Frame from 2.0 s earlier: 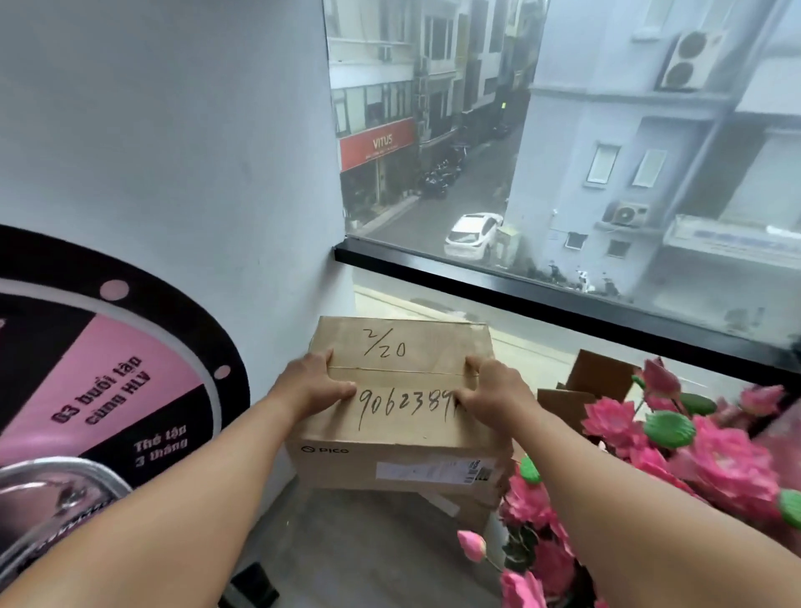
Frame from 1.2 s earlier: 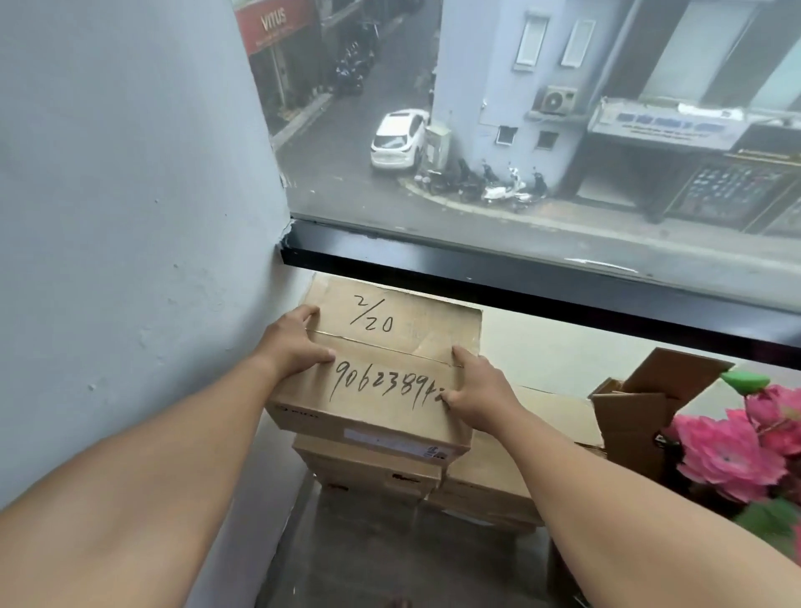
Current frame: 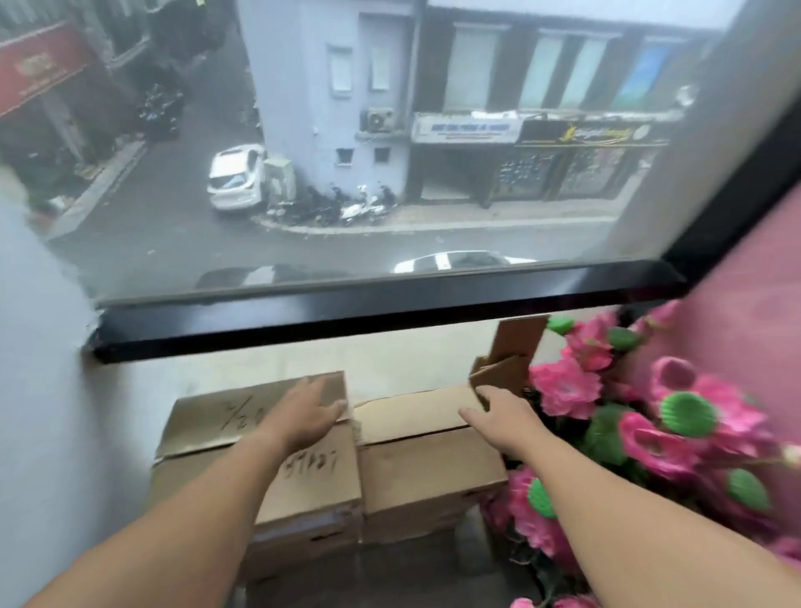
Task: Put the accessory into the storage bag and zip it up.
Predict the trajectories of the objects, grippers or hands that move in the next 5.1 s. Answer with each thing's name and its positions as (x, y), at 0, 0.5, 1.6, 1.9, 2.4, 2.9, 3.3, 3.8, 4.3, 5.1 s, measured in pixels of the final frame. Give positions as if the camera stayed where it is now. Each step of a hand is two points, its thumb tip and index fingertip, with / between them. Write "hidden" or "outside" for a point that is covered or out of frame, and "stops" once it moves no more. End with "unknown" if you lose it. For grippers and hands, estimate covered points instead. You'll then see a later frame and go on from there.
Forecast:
left hand: (343, 401)/(326, 377) (715, 442)/(671, 446) unknown
right hand: (460, 405)/(479, 387) outside unknown

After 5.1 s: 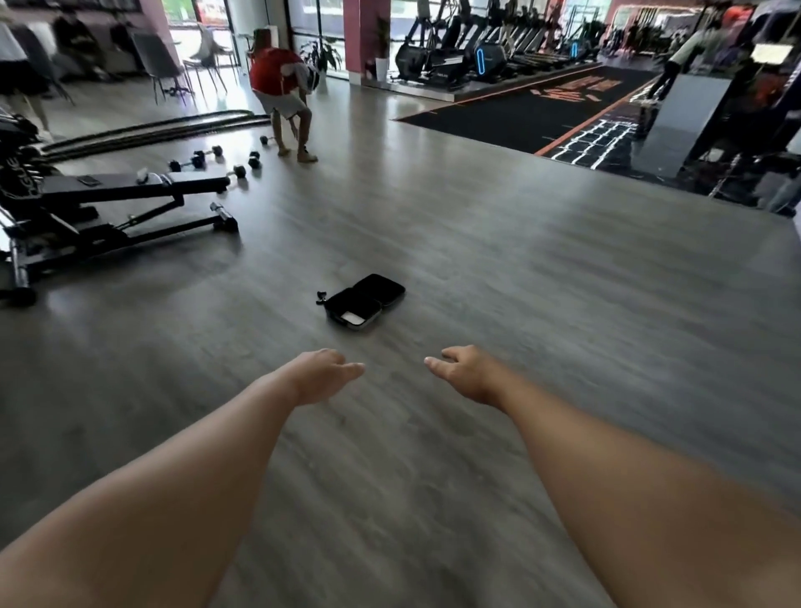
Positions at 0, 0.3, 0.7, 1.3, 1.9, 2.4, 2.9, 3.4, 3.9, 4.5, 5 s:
black U-shaped massage attachment: hidden (321, 302) (321, 302) (321, 302) (321, 302) (321, 302) (320, 302) (322, 304) (335, 292) (344, 308) (344, 314)
small black massage attachment: hidden (321, 295) (321, 295) (321, 295) (321, 295) (321, 295) (321, 293) (321, 292) (324, 282) (338, 285) (343, 290)
left hand: (363, 359)/(344, 376) (355, 280)/(341, 295) (328, 225)/(319, 235) (302, 196)/(294, 205) (307, 226)/(301, 234) (309, 282)/(304, 286) (320, 291)/(317, 292) (319, 294)/(318, 293) (322, 286)/(321, 286) (338, 291)/(337, 291) (345, 293)/(347, 293)
right hand: (421, 355)/(440, 347) (398, 275)/(412, 276) (361, 222)/(371, 226) (330, 197)/(341, 201) (325, 228)/(334, 233) (324, 284)/(329, 285) (322, 299)/(326, 296) (328, 298)/(327, 297) (334, 287)/(336, 288) (339, 300)/(341, 301) (352, 299)/(352, 303)

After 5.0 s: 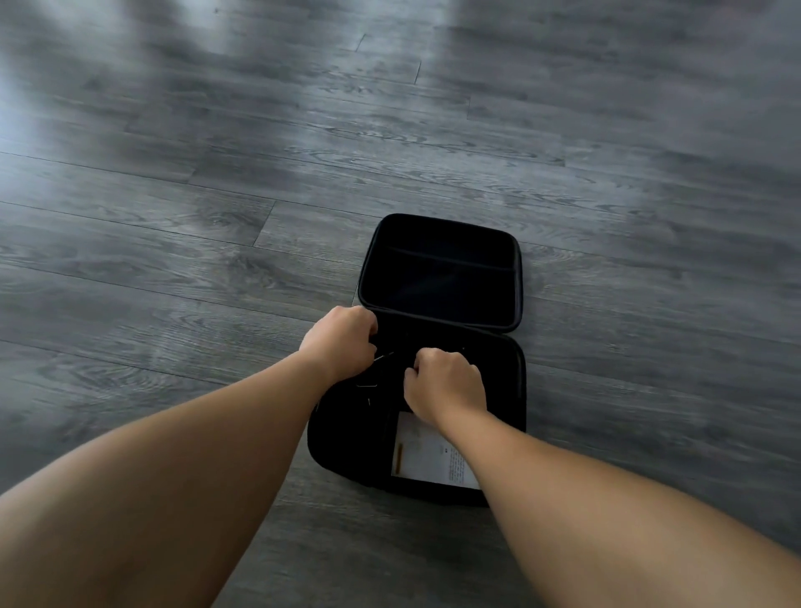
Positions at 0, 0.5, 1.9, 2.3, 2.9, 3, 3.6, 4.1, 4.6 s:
gray DRAX zippered case: (428, 341) (428, 341) (428, 341) (428, 341) (453, 363) (453, 362) (427, 327) (408, 331) (405, 347)
small black massage attachment: (378, 359) hidden hidden hidden (435, 353) (435, 353) (435, 353) hidden hidden
black cylindrical massage attachment: hidden (363, 313) (404, 300) (474, 351) hidden hidden hidden hidden hidden
left hand: (365, 342)/(369, 336) (319, 335)/(312, 322) (386, 301)/(390, 292) (445, 351)/(459, 343) (382, 296)/(380, 288) (380, 304)/(383, 304) (335, 292)/(342, 269) (306, 294)/(318, 278) (285, 331)/(327, 303)
right hand: (411, 364)/(417, 376) (363, 311)/(366, 309) (413, 303)/(414, 296) (482, 360)/(490, 351) (522, 315)/(538, 302) (521, 321)/(539, 303) (499, 265)/(501, 249) (514, 293)/(500, 281) (500, 320)/(485, 311)

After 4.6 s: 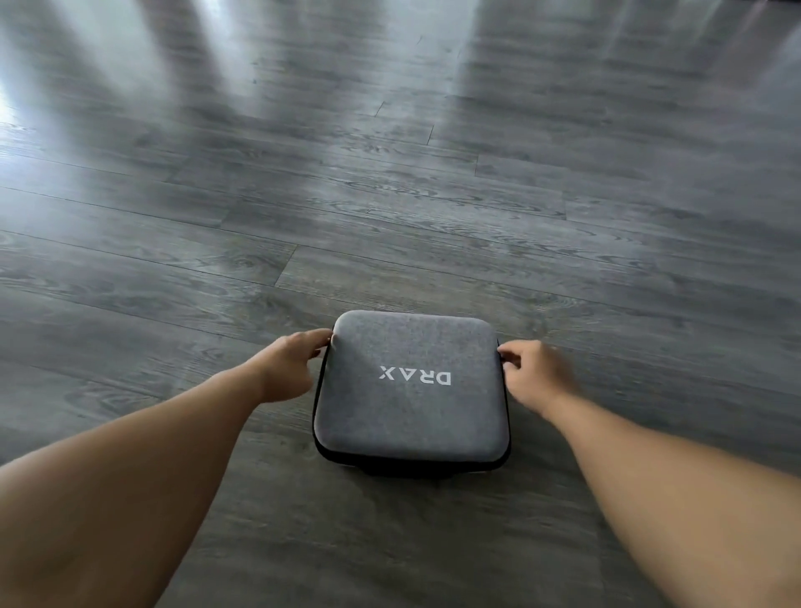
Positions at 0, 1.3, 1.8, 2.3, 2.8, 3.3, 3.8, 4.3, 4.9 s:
gray DRAX zippered case: (413, 389) (441, 401) (419, 345) (420, 336) (409, 333) (395, 344) (386, 348) (374, 342) (373, 341)
left hand: (301, 369)/(340, 343) (334, 346)/(352, 346) (305, 383)/(312, 387) (305, 371)/(303, 381) (308, 384)/(314, 385) (280, 371)/(280, 382) (266, 391)/(276, 401) (257, 385)/(277, 382) (259, 380)/(271, 384)
right hand: (505, 365)/(491, 355) (384, 500)/(349, 451) (392, 479)/(353, 420) (420, 427)/(361, 388) (384, 432)/(337, 375) (352, 438)/(325, 354) (338, 441)/(320, 362) (365, 417)/(335, 356) (352, 417)/(329, 343)

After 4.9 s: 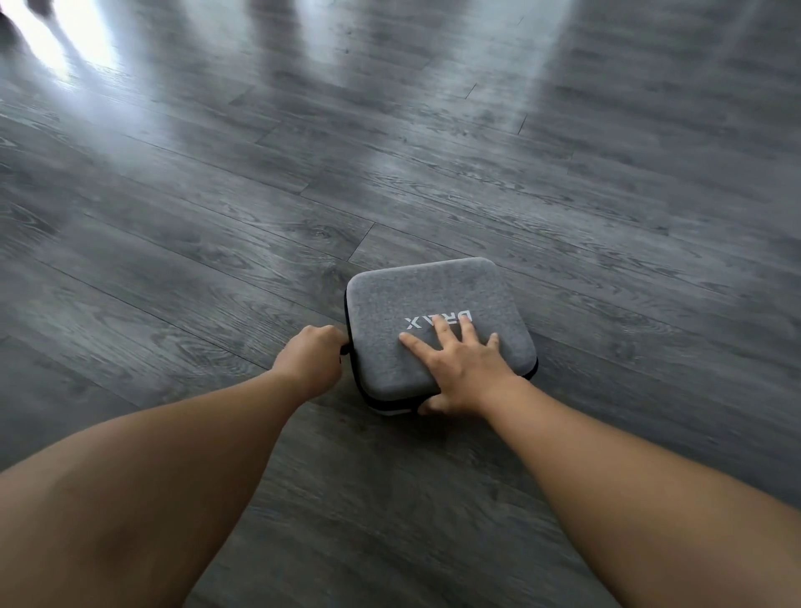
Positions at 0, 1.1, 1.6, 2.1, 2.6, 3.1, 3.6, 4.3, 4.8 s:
gray DRAX zippered case: (439, 332) (444, 340) (429, 348) (444, 335) (438, 334) (451, 328) (441, 339) (443, 339) (444, 328)
left hand: (329, 353)/(340, 358) (333, 365)/(336, 367) (326, 359)/(339, 357) (347, 377)/(354, 379) (332, 363)/(341, 374) (343, 376)/(346, 383) (326, 363)/(335, 368) (327, 366)/(336, 377) (328, 374)/(320, 379)
right hand: (417, 408)/(405, 328) (410, 414)/(403, 347) (427, 454)/(400, 362) (405, 416)/(411, 337) (439, 423)/(435, 335) (404, 403)/(439, 329) (472, 421)/(426, 344) (431, 420)/(419, 335) (422, 395)/(428, 322)

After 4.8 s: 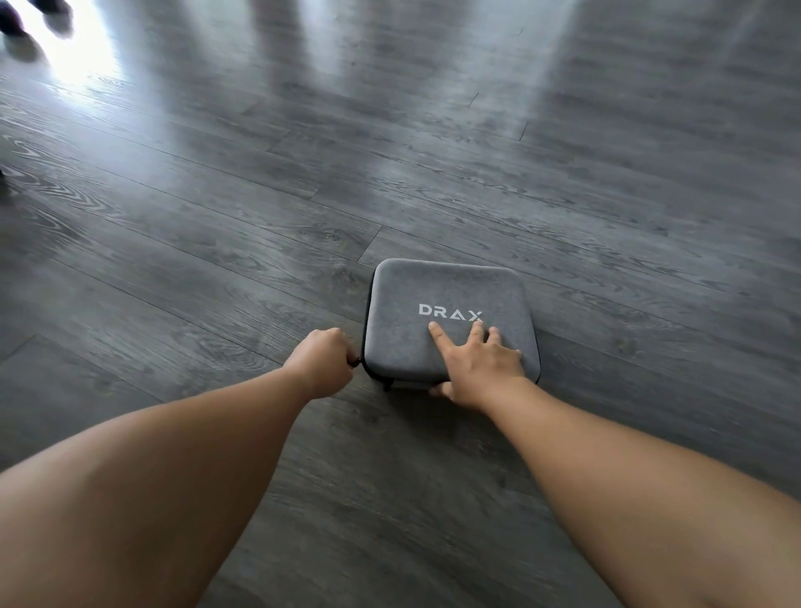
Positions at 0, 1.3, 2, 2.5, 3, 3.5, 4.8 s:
gray DRAX zippered case: (451, 323) (453, 324) (455, 314) (528, 192) hidden hidden hidden
left hand: (340, 368)/(334, 372) (389, 346)/(384, 321) (413, 342)/(404, 303) (469, 230)/(450, 177) unknown
right hand: (431, 387)/(436, 318) (472, 369)/(500, 336) (470, 354)/(509, 323) (563, 253)/(623, 221) unknown

